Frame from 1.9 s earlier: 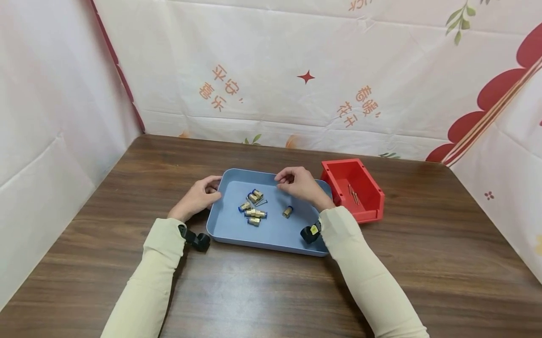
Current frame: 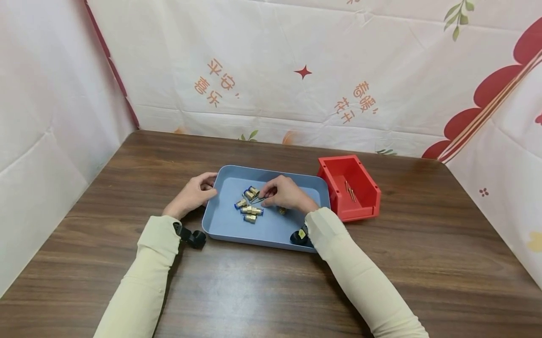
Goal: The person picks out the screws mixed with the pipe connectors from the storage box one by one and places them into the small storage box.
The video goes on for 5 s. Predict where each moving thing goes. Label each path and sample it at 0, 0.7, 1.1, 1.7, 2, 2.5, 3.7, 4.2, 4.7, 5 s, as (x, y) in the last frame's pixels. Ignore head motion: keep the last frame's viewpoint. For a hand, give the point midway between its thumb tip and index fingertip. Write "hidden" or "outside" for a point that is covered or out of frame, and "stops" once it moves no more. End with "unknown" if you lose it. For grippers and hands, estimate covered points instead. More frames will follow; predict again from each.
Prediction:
thin silver screw: (257, 201) (257, 201) (263, 199) (270, 191) (277, 185) (292, 180) (334, 174) (337, 176) hidden hidden
right hand: (269, 202) (272, 202) (274, 198) (282, 192) (290, 188) (306, 181) (348, 176) (352, 179) (350, 177) (348, 176)

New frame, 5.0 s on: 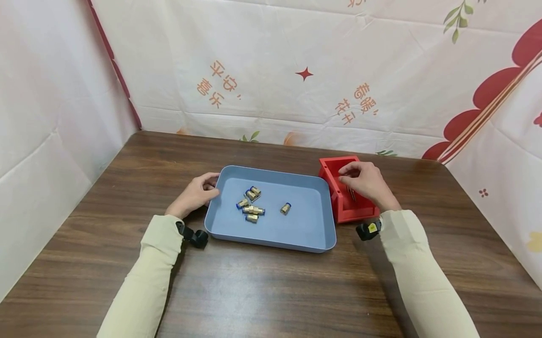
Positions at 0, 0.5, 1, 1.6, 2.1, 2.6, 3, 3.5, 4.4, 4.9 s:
right hand: (349, 176) (340, 170) (318, 171) (291, 183) (277, 194) (268, 198) (267, 201) (268, 204) (271, 203) (277, 196)

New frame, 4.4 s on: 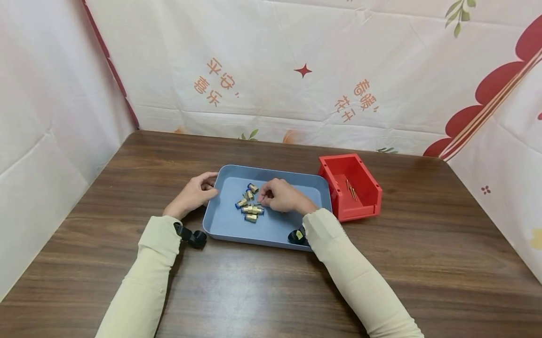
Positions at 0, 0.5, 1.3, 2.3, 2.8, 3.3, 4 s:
thin silver screw: (257, 202) (264, 195) (283, 188) (316, 173) (331, 171) (339, 178) (339, 179)
right hand: (270, 203) (277, 195) (294, 189) (330, 174) (347, 173) (349, 178) (350, 179)

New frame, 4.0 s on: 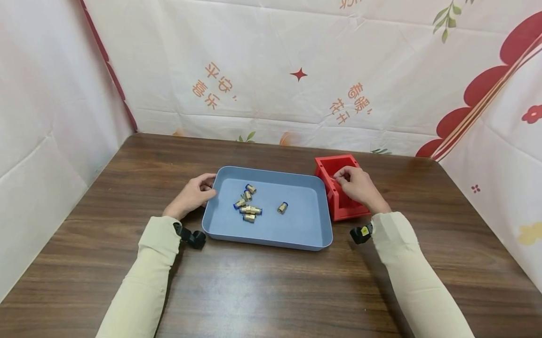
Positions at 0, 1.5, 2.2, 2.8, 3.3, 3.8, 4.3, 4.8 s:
right hand: (345, 179) (301, 172) (277, 187) (264, 199) (260, 204) (258, 206) (262, 204) (265, 203)

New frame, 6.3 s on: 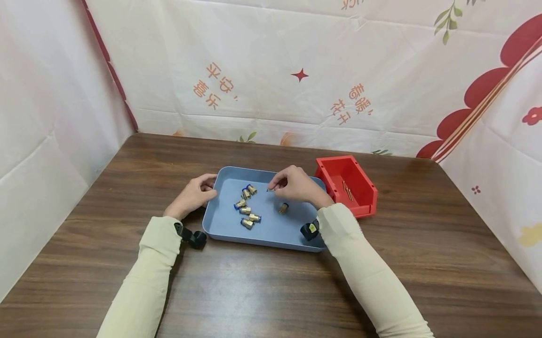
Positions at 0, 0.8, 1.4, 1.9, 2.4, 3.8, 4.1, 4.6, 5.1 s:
thin silver screw: (271, 190) (310, 178) (335, 180) (340, 180) (340, 181) hidden hidden hidden hidden
right hand: (280, 191) (321, 179) (346, 179) (349, 181) (350, 181) (319, 175) (306, 177) (279, 188) (263, 198)

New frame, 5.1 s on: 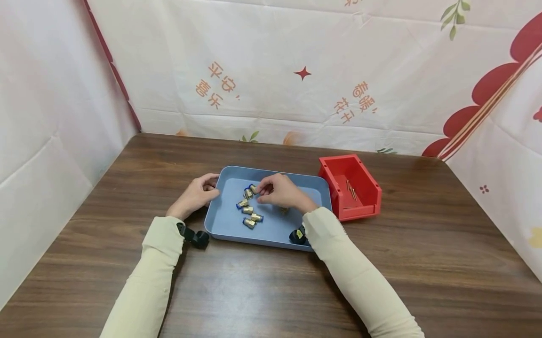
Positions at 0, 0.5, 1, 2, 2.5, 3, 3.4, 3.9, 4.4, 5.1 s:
thin silver screw: (246, 197) (246, 198) (247, 198) (248, 200) (252, 198) (273, 188) (289, 185) (303, 179) (321, 177) (340, 179)
right hand: (266, 198) (256, 203) (257, 200) (259, 199) (265, 197) (285, 189) (301, 186) (315, 181) (335, 176) (353, 180)

